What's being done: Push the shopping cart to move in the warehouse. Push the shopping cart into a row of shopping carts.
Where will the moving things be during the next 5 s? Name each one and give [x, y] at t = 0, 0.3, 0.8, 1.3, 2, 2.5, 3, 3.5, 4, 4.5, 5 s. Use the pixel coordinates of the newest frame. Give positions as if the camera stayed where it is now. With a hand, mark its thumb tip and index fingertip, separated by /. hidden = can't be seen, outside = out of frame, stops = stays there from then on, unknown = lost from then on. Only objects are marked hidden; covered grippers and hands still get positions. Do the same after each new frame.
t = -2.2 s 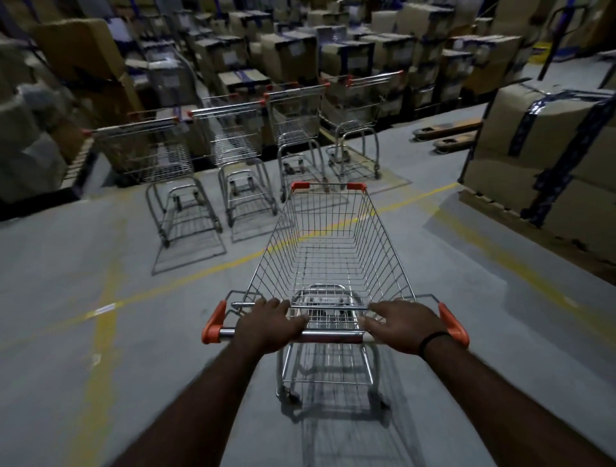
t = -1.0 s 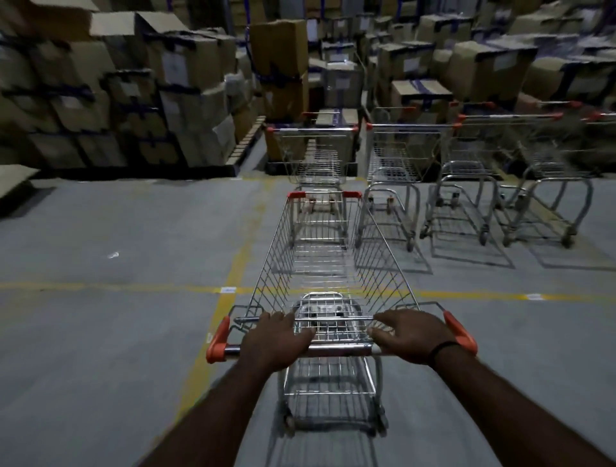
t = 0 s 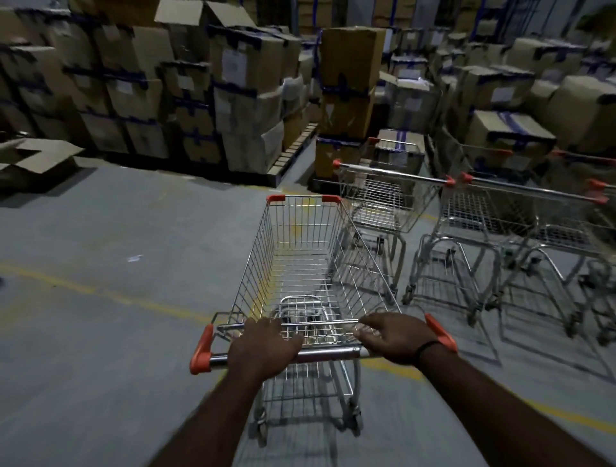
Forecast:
wire shopping cart with orange corners: [306, 287] [292, 254] [286, 212] [282, 184] [292, 165] [297, 163] [299, 165] [302, 170] [302, 170] hidden hidden
left hand: [301, 336]/[281, 330] [284, 281]/[267, 282] [275, 221]/[261, 221] [264, 187]/[254, 188] [271, 162]/[266, 164] [279, 161]/[274, 164] [280, 162]/[277, 167] [316, 145]/[315, 146] [416, 137]/[416, 134] [550, 170]/[553, 169] outside
right hand: [356, 329]/[359, 316] [330, 278]/[337, 272] [310, 218]/[317, 218] [293, 182]/[301, 188] [295, 162]/[303, 176] [307, 161]/[314, 174] [312, 161]/[320, 176] [328, 150]/[333, 155] [416, 142]/[425, 141] [552, 170]/[574, 169] outside

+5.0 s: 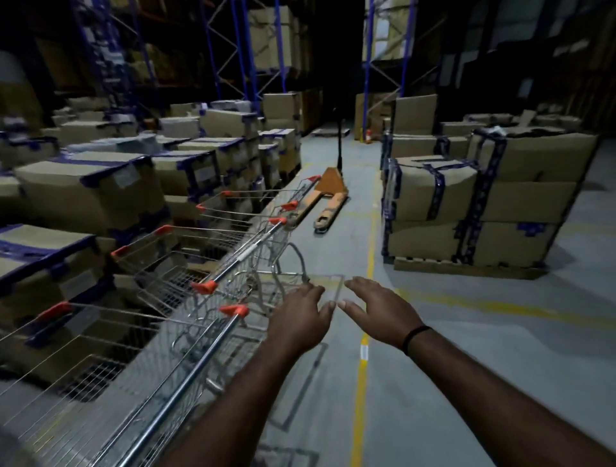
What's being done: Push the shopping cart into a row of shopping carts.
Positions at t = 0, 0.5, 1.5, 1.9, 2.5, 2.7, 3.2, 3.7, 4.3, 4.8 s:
wire shopping cart with orange corners: [269, 212] [269, 212] [269, 212] [269, 212] [271, 210] [275, 211] [294, 209] [312, 205] [324, 202] [336, 201]
left hand: [331, 301]/[321, 288] [366, 241]/[356, 239] [324, 183]/[315, 185] [306, 188]/[300, 201] [307, 188]/[288, 199] [313, 190]/[294, 202] [332, 190]/[311, 203] [350, 186]/[329, 201] [358, 185]/[342, 203] [368, 186]/[353, 205]
right hand: [340, 299]/[344, 277] [378, 240]/[380, 233] [344, 176]/[342, 174] [313, 179]/[311, 179] [314, 192]/[301, 190] [318, 192]/[304, 190] [334, 181]/[325, 187] [350, 181]/[341, 189] [361, 180]/[350, 188] [371, 180]/[362, 190]

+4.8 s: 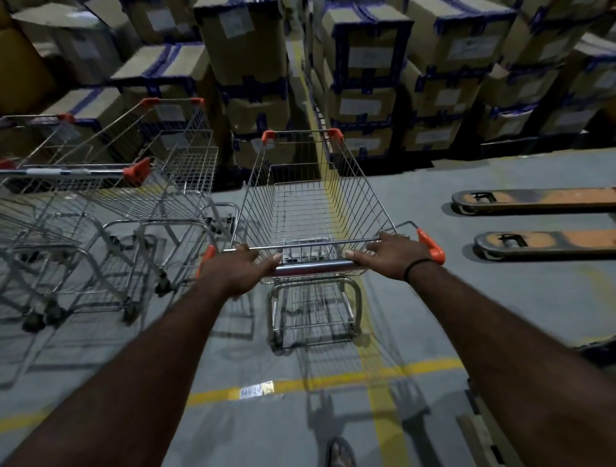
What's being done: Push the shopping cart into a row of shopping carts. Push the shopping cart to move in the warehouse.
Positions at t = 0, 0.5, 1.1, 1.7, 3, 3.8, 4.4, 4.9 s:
wire shopping cart with orange corners: [307, 220] [306, 231] [309, 247] [312, 256] [318, 259] [281, 213] stops
left hand: [279, 252]/[262, 251] [276, 281]/[259, 275] [279, 323]/[261, 312] [285, 348]/[263, 336] [283, 348]/[263, 336] [288, 300]/[262, 274] [117, 205]/[101, 179] outside
right hand: [345, 252]/[368, 252] [350, 280]/[371, 273] [359, 322]/[382, 309] [371, 347]/[389, 325] [374, 357]/[394, 332] [338, 292]/[355, 270] [142, 197]/[188, 202] [12, 170]/[64, 180]

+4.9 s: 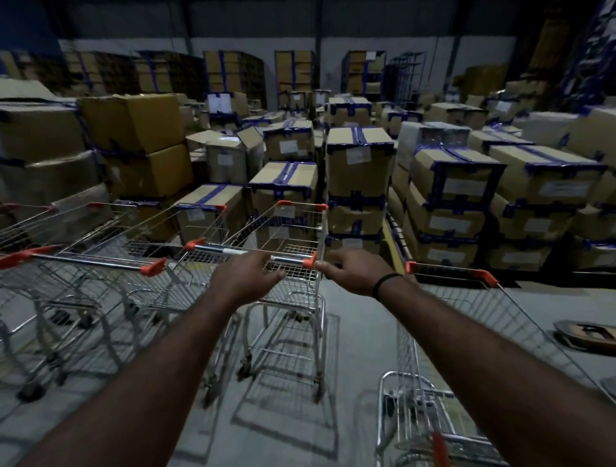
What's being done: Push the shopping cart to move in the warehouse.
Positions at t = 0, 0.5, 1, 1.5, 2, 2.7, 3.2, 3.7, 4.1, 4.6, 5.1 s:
wire shopping cart with white handle label: [279, 258] [278, 252] [285, 254] [285, 255] [288, 264] [287, 290] [286, 307] [282, 331] [281, 343] [278, 352] [272, 361]
left hand: [288, 270]/[270, 253] [248, 241]/[237, 233] [251, 251]/[237, 254] [247, 250]/[240, 246] [242, 260]/[238, 258] [244, 312]/[237, 303] [227, 350]/[221, 336] [197, 396]/[200, 374] [177, 413]/[188, 395] [177, 438]/[178, 426] [165, 464]/[167, 447]
right hand: [312, 261]/[329, 272] [270, 244]/[282, 246] [267, 247]/[285, 256] [279, 246]/[300, 254] [280, 261]/[301, 271] [293, 305]/[316, 310] [285, 341]/[312, 344] [266, 394]/[304, 387] [254, 430]/[297, 416] outside/[298, 436] outside/[297, 459]

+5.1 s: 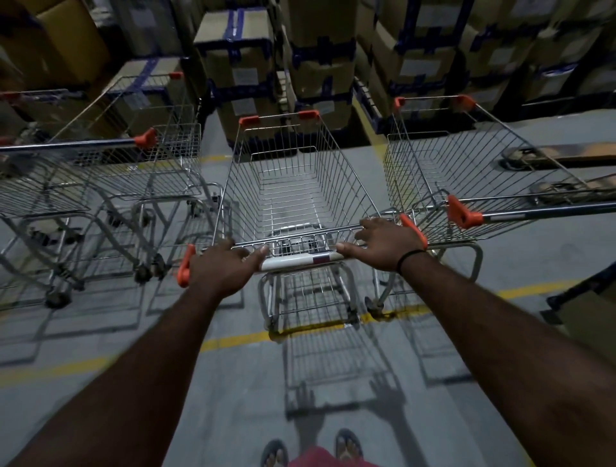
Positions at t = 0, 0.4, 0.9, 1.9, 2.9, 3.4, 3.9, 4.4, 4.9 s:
wire shopping cart with white handle label: [292, 207] [294, 208] [297, 208] [295, 210] [328, 200] stops
wire shopping cart missing one orange corner: [117, 137] [117, 137] [117, 137] [117, 137] [117, 137] [117, 137] [126, 137] [147, 145] [156, 143]
left hand: [268, 247]/[252, 253] [265, 250]/[250, 258] [263, 252]/[247, 257] [264, 252]/[248, 256] [126, 195]/[120, 197] [15, 166]/[8, 167] [40, 131]/[34, 138] [55, 135]/[50, 144] [64, 134]/[71, 137]
right hand: [339, 244]/[356, 234] [336, 249]/[355, 240] [334, 252]/[353, 243] [336, 251]/[355, 244] [147, 201]/[179, 183] [25, 164]/[63, 146] [61, 130]/[90, 133] [89, 135]/[115, 141] [104, 128]/[140, 136]

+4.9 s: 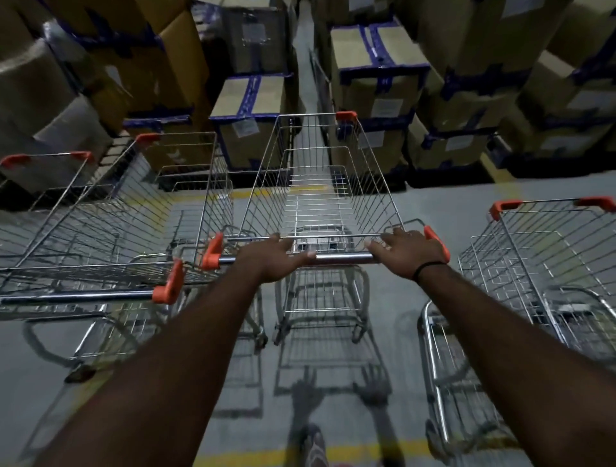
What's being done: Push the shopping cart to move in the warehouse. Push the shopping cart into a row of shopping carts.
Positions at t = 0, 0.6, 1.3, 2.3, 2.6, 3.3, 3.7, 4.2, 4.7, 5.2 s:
wire shopping cart missing one orange corner: [318, 204] [319, 208] [342, 230] [363, 284] [365, 303] [364, 337] [367, 340] [372, 343] [375, 347] [372, 354]
left hand: [316, 251]/[291, 235] [333, 269]/[296, 242] [375, 326]/[321, 286] outside/[337, 392] outside/[335, 430] outside outside outside outside outside
right hand: [368, 240]/[380, 235] [390, 243]/[402, 243] [438, 289]/[444, 280] [503, 432]/[507, 395] outside/[518, 438] outside outside outside outside outside

